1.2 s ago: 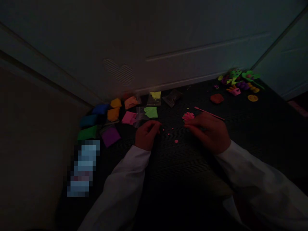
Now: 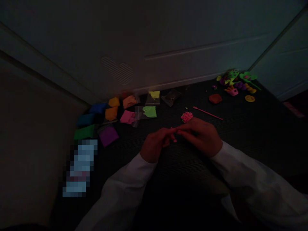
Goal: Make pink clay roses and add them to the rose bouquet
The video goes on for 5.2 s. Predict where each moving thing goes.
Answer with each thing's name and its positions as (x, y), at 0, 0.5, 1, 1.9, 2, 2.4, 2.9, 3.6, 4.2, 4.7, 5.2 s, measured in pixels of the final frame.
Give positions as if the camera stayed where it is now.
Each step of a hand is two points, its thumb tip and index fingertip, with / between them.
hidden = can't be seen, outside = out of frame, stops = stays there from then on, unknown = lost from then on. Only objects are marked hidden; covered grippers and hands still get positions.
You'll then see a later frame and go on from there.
small pink clay petal: (174, 130) (175, 132) (175, 135) (177, 132) (178, 132) (177, 134) (175, 134) (170, 130) (152, 120) (154, 123) (155, 121)
left hand: (165, 131)/(177, 129) (168, 134)/(178, 131) (169, 136)/(177, 135) (173, 137)/(177, 131) (173, 137)/(178, 131) (175, 139)/(178, 134) (172, 135)/(175, 135) (168, 132)/(169, 130) (153, 119)/(153, 120) (154, 121)/(155, 119) unknown
right hand: (181, 134)/(177, 130) (180, 136)/(176, 128) (179, 138)/(177, 129) (179, 135)/(179, 128) (179, 136)/(179, 128) (179, 138)/(178, 129) (178, 143)/(177, 130) (181, 136)/(178, 128) (182, 128)/(178, 124) (183, 129)/(179, 126) (192, 133)/(192, 127)

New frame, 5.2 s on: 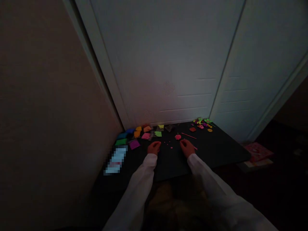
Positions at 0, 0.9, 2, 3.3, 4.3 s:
right hand: (180, 143)/(181, 141) (173, 140)/(171, 140) (173, 147)/(172, 149) stops

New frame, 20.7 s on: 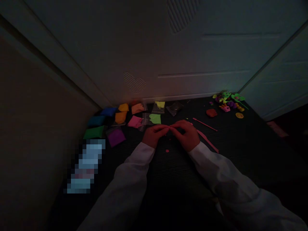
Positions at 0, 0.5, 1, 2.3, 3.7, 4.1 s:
left hand: (168, 128)/(168, 126) (156, 120)/(170, 124) (163, 125)/(170, 124) (168, 129)/(170, 126) (166, 128)/(169, 126) (165, 127)/(168, 125)

